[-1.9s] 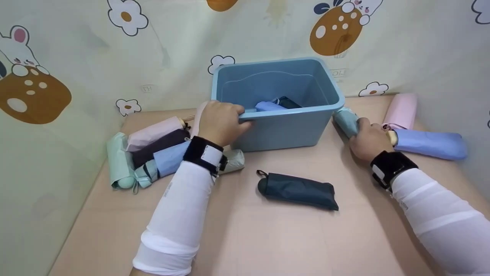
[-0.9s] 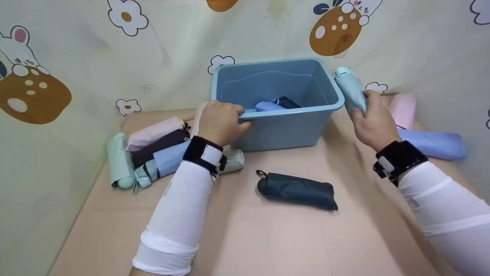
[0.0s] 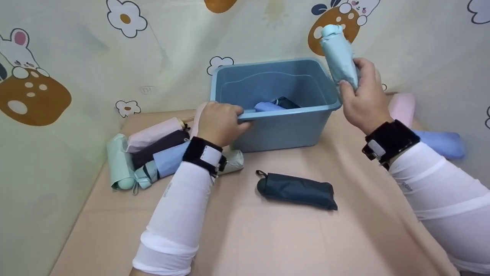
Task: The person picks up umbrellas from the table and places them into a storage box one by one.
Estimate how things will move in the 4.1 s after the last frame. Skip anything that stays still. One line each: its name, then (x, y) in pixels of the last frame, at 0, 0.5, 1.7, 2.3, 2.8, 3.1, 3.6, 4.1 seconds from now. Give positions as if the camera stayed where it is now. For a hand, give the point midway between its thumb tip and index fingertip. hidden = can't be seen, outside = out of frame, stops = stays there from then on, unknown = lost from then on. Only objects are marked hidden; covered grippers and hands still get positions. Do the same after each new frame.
light teal folded umbrella: (340, 57) (305, 68) (291, 90) (290, 93) (291, 94) stops
right hand: (346, 71) (311, 77) (295, 92) (296, 94) stops

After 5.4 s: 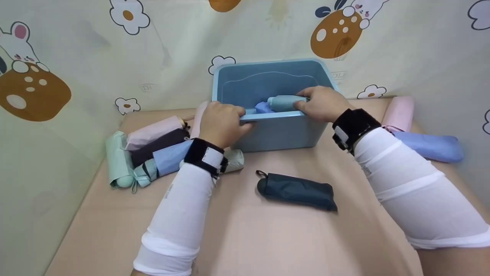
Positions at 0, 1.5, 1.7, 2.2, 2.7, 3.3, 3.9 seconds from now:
right hand: (293, 102) (291, 101) (292, 102) (293, 101) (295, 97) (347, 86) (371, 125)

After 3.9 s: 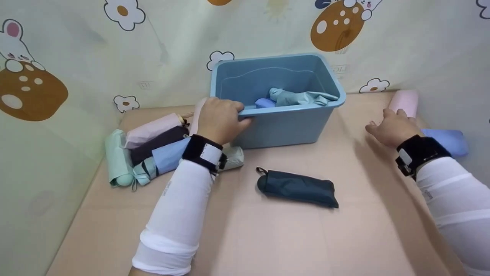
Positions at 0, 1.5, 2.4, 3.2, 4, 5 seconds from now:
periwinkle umbrella with cream handle: (443, 141) (407, 151) (358, 61) (292, 88) stops
right hand: (373, 120) (395, 146) (382, 37) (302, 88) (299, 97) (299, 96)

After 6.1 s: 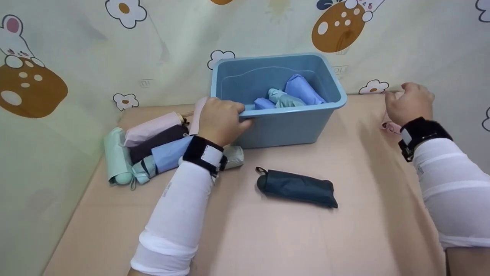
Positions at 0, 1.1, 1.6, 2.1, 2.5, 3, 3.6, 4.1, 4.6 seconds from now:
pink folded umbrella: (391, 123) (400, 108) (386, 118) (385, 118) (383, 102) (361, 71) (311, 57) (277, 64) (272, 85)
right hand: (394, 89) (380, 125) (389, 138) (390, 138) (382, 115) (359, 85) (313, 72) (281, 78) (279, 86)

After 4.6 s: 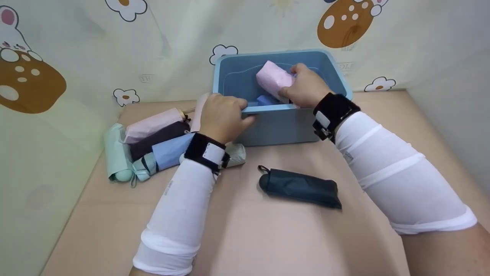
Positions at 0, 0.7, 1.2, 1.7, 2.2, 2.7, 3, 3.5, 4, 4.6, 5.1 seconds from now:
pink folded umbrella: (276, 81) (276, 92) (249, 100) stops
dark green folded umbrella: (300, 188) (300, 188) (300, 188) (300, 188) (300, 188) (300, 188) (300, 188) (300, 188) (298, 189) (296, 186) (294, 163)
right hand: (283, 83) (288, 80) (285, 87) (281, 87) (294, 91) (310, 96) (302, 112) (270, 164) (273, 191) (271, 178) (278, 150)

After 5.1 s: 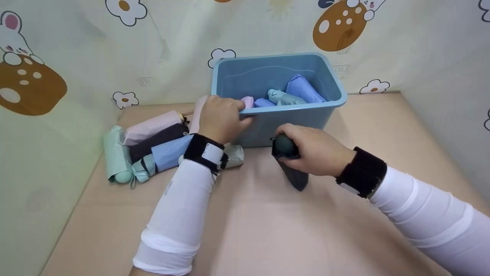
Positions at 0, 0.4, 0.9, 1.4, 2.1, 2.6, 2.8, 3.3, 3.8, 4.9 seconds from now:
dark green folded umbrella: (291, 163) (284, 143) (291, 103) (288, 77) (256, 97) (256, 97) (256, 97) (255, 96) (256, 100) (258, 103)
right hand: (275, 151) (284, 129) (310, 86) (304, 66) (264, 94) (263, 94) (260, 96) (261, 92) (256, 99) (261, 100)

